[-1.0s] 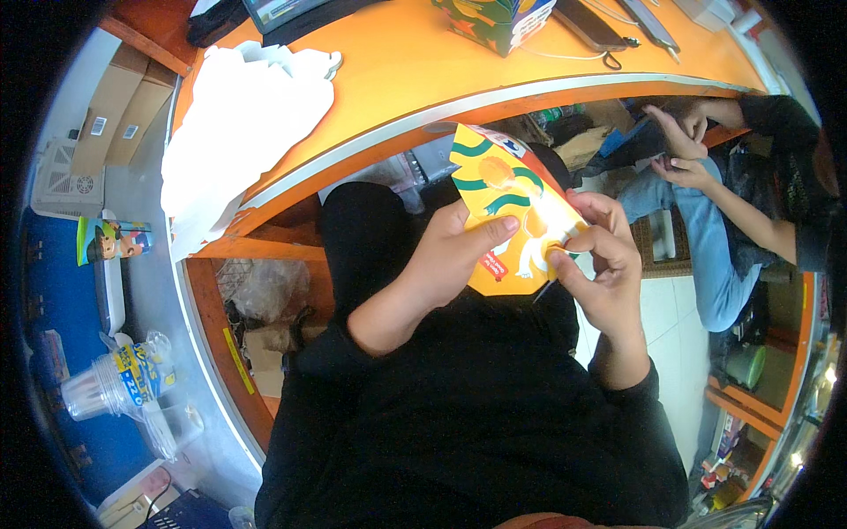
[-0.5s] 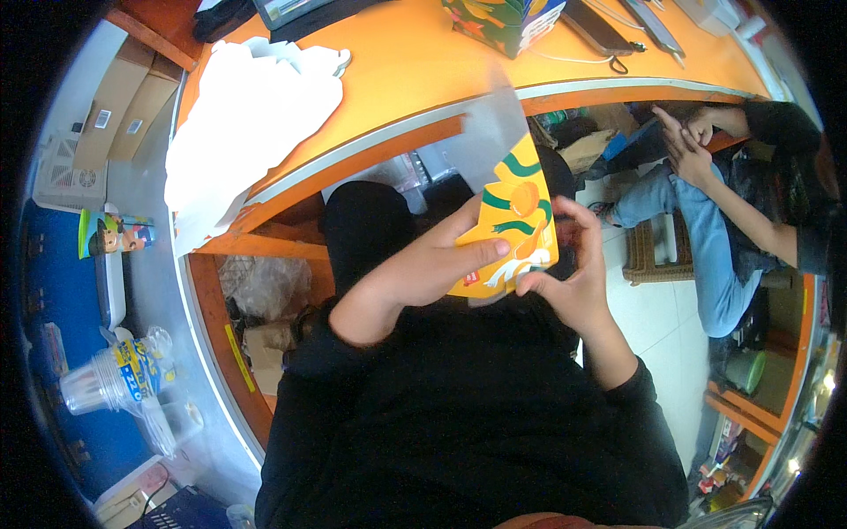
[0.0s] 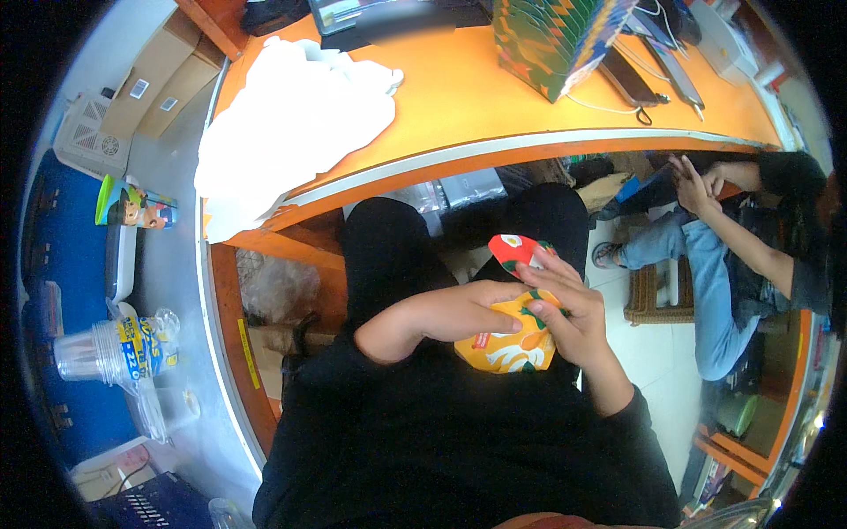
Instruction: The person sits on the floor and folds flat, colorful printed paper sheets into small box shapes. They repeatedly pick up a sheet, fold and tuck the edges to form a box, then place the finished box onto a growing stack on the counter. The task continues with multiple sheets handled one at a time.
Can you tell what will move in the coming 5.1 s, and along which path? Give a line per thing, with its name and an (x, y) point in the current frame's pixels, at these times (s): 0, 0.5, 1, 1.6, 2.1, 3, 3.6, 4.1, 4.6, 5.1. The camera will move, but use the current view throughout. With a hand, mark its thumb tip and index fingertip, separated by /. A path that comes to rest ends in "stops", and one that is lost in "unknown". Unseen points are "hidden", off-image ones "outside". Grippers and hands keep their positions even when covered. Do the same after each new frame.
colorful printed paper box: (510, 321) (500, 317) (499, 320) (496, 323) (517, 248) (503, 306) (478, 285) (495, 264) (487, 257) (507, 317)
left hand: (520, 328)/(537, 311) (506, 328)/(512, 321) (503, 319)/(510, 305) (503, 321)/(521, 312) (511, 331)/(526, 305) (488, 348)/(516, 298) (415, 237)/(492, 258) (484, 261)/(500, 254) (481, 263)/(501, 254) (507, 323)/(524, 300)
right hand: (530, 306)/(524, 270) (519, 319)/(511, 286) (515, 300)/(509, 264) (524, 311)/(507, 273) (590, 255)/(555, 228) (535, 294)/(545, 236) (539, 318)/(525, 315) (531, 295)/(546, 301) (505, 314)/(527, 303) (515, 291)/(508, 245)

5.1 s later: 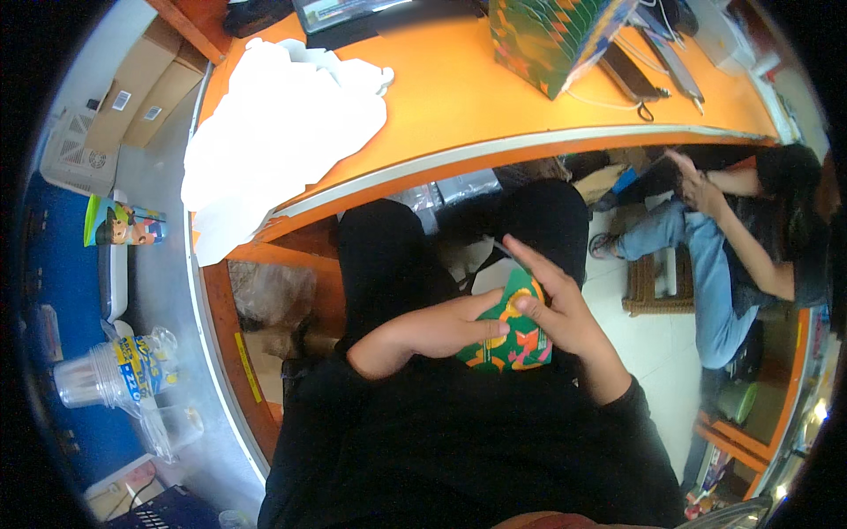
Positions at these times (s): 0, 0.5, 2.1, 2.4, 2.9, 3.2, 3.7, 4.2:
colorful printed paper box: (510, 321) (499, 313) (490, 314) (496, 317) (489, 291) (513, 275) (611, 204) (645, 320)
left hand: (510, 328)/(526, 302) (507, 325)/(516, 304) (500, 321)/(507, 298) (502, 329)/(510, 314) (504, 276)/(511, 280) (487, 276)/(490, 232) (584, 375)/(440, 112) (480, 298)/(599, 182)
right hand: (518, 296)/(509, 247) (540, 285)/(526, 262) (519, 297)/(505, 271) (530, 301)/(515, 279) (504, 317)/(502, 250) (518, 337)/(529, 221) (657, 310)/(627, 112) (805, 328)/(787, 255)

